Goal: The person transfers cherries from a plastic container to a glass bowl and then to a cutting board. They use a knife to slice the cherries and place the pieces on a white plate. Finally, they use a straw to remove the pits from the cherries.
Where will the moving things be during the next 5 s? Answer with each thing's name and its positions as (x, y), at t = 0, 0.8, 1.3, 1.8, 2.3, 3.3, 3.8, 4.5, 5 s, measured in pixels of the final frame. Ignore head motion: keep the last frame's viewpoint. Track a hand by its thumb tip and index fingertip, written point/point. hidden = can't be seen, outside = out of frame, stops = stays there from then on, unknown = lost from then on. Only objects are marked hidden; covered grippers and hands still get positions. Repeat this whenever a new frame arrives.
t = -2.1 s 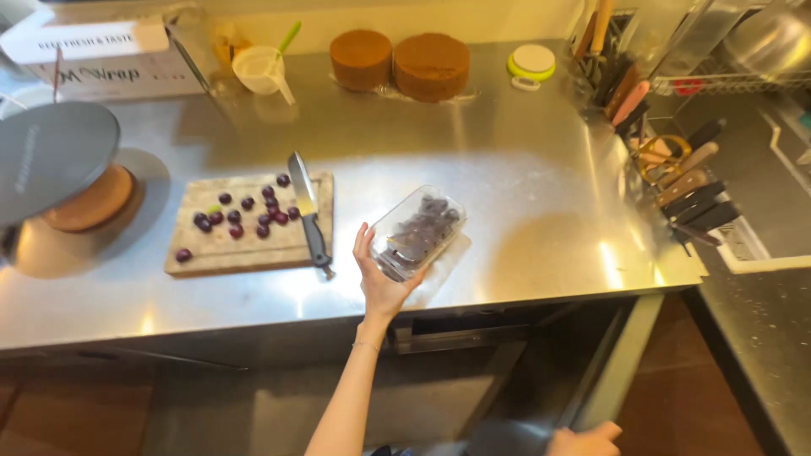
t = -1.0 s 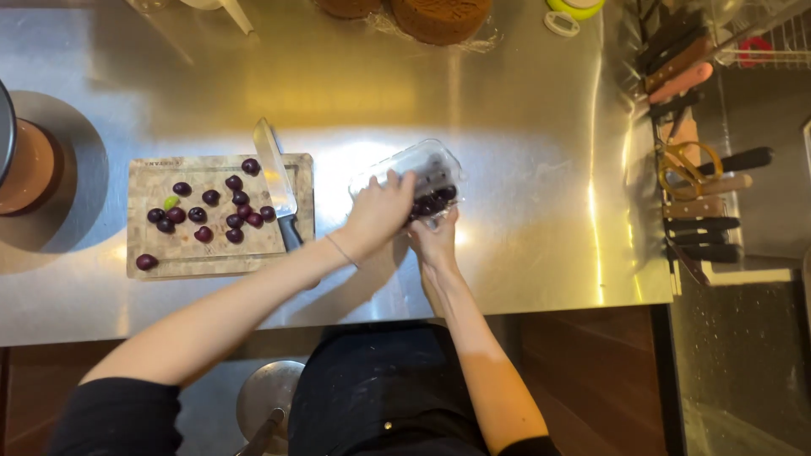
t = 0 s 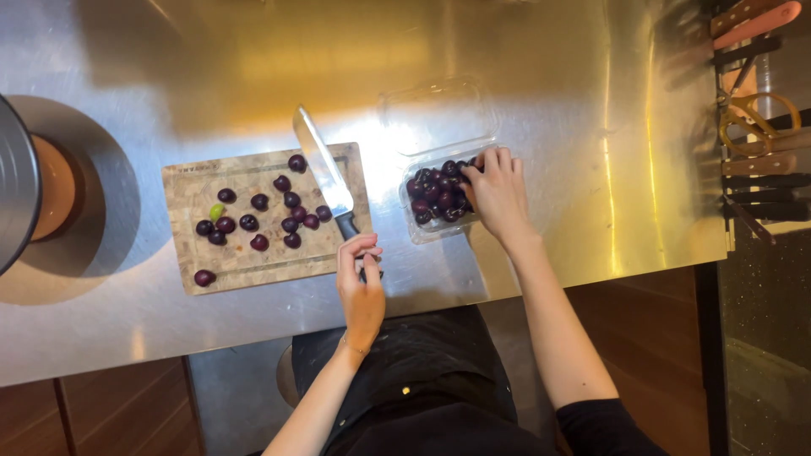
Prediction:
left hand: (364, 254)/(373, 245) (433, 181)/(433, 172) (462, 157)/(466, 155) (289, 206)/(271, 201) (274, 228)/(261, 212) (434, 209)/(425, 193) (415, 186)/(410, 167) (362, 197)/(357, 183) (424, 218)/(422, 201)
right hand: (464, 188)/(466, 173) (473, 186)/(475, 176) (520, 187)/(517, 182) (519, 192)/(513, 183) (433, 222)/(439, 208) (514, 182)/(515, 177) (497, 167)/(496, 159) (427, 211)/(421, 198) (456, 186)/(457, 181)

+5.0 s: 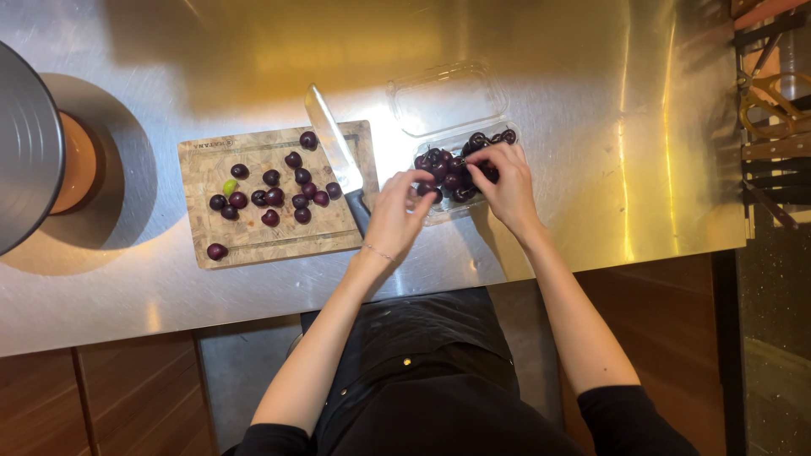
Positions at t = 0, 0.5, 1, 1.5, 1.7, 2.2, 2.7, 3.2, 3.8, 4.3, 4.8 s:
dark red cherry: hidden hidden hidden hidden hidden hidden hidden hidden (453, 146) (442, 152) (440, 160)
left hand: (435, 199)/(433, 181) (435, 177)/(427, 172) (446, 193)/(425, 183) (446, 202)/(436, 189) (419, 165)/(411, 157) (428, 182)/(422, 166) (443, 200)/(442, 201) (448, 176)/(448, 170) (451, 156)/(459, 134) (442, 159)/(436, 135) (422, 178)/(431, 156)
right hand: (467, 167)/(468, 162) (471, 179)/(471, 173) (498, 179)/(495, 173) (500, 174)/(497, 166) (485, 169)/(482, 163) (428, 169)/(430, 161) (497, 179)/(498, 174) (499, 182)/(498, 181) (523, 188)/(517, 186) (519, 179)/(514, 174) (521, 188)/(519, 181)

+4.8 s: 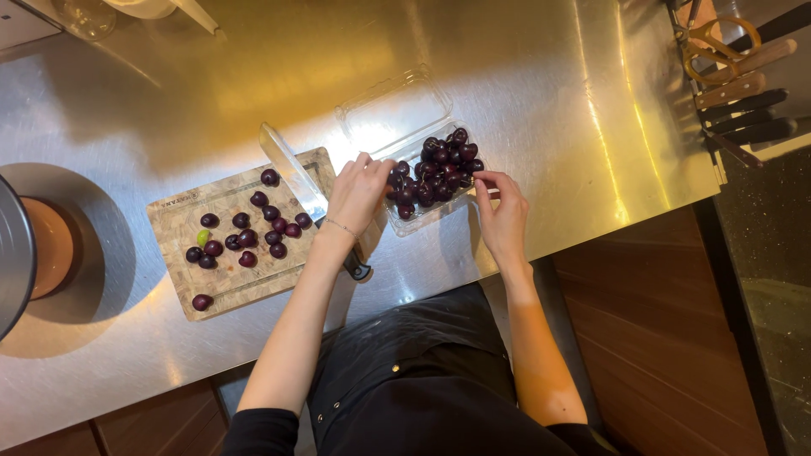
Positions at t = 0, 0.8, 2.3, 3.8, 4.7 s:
dark red cherry: (399, 170) (395, 149) (223, 240) (217, 236) (217, 236)
left hand: (387, 190)/(390, 167) (397, 161)/(392, 132) (233, 241)/(217, 233) (408, 176)/(394, 174) (417, 173)/(417, 169)
right hand: (478, 181)/(475, 175) (477, 183)/(470, 174) (513, 165)/(511, 157) (472, 179)/(476, 163) (494, 178)/(496, 156)

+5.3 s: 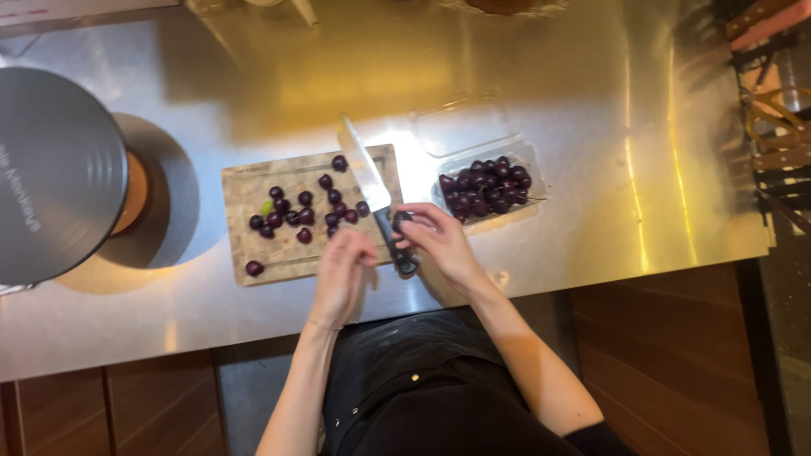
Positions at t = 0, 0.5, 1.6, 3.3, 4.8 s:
dark red cherry: (402, 220) (352, 240) (362, 245) stops
left hand: (362, 234)/(373, 251) (301, 212)/(293, 207) (513, 257)/(516, 264) outside (493, 209)/(519, 185)
right hand: (403, 223)/(397, 206) (357, 248)/(351, 228) (536, 199)/(536, 199) outside (535, 185)/(529, 175)

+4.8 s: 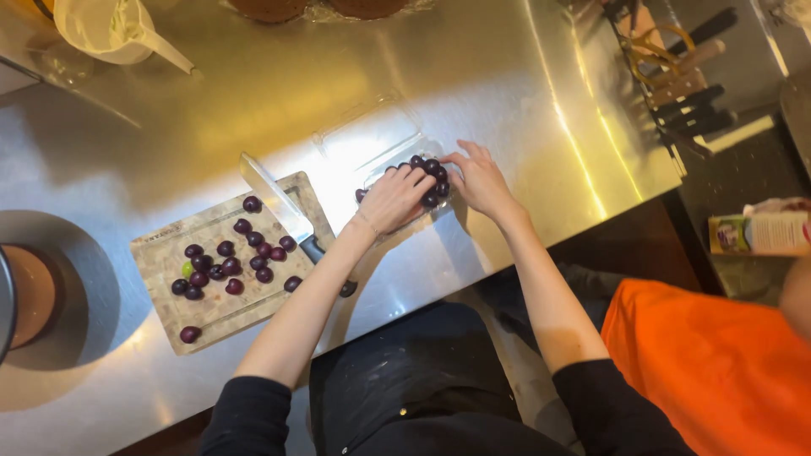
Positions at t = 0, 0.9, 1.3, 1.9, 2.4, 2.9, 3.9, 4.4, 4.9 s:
clear plastic clamshell container of cherries: (405, 190) (406, 187) (403, 189) (280, 223) outside stops
dark red cherry: hidden hidden hidden hidden hidden hidden outside (239, 281) (229, 274)
left hand: (420, 207)/(436, 179) (380, 196)/(377, 169) (360, 194)/(350, 189) (90, 245)/(191, 200) outside (6, 335)/outside outside outside outside
right hand: (450, 174)/(443, 166) (444, 185)/(454, 187) (451, 170)/(460, 158) (378, 208)/(374, 193) outside outside outside (238, 283)/(245, 269) (215, 278)/(221, 267)

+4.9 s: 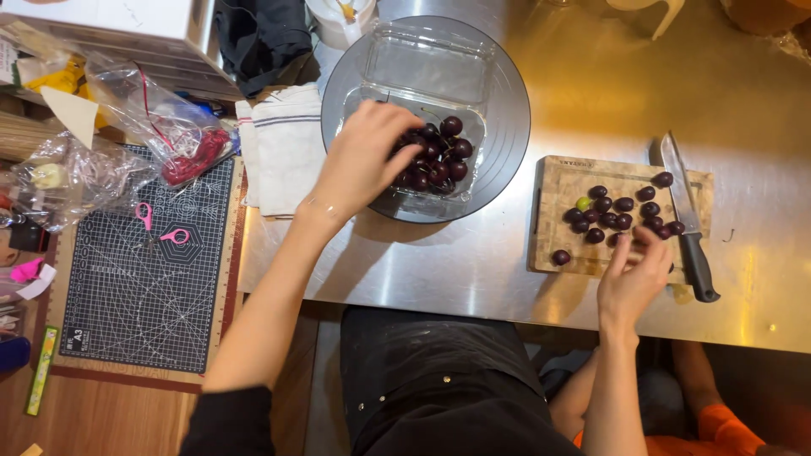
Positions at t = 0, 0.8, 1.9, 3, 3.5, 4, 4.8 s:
dark red cherry: hidden (435, 136) (497, 101) (443, 124) hidden hidden hidden
left hand: (412, 149)/(415, 126) (366, 122)/(367, 100) (406, 167)/(403, 156) (382, 164)/(382, 151) (374, 129)/(377, 123) (326, 101)/(330, 89) (363, 149)/(360, 136)
right hand: (624, 234)/(635, 228) (444, 158)/(431, 140) (514, 108)/(495, 80) (446, 133)/(447, 123) (422, 146)/(406, 120) (408, 124)/(412, 118) (619, 194)/(629, 186)

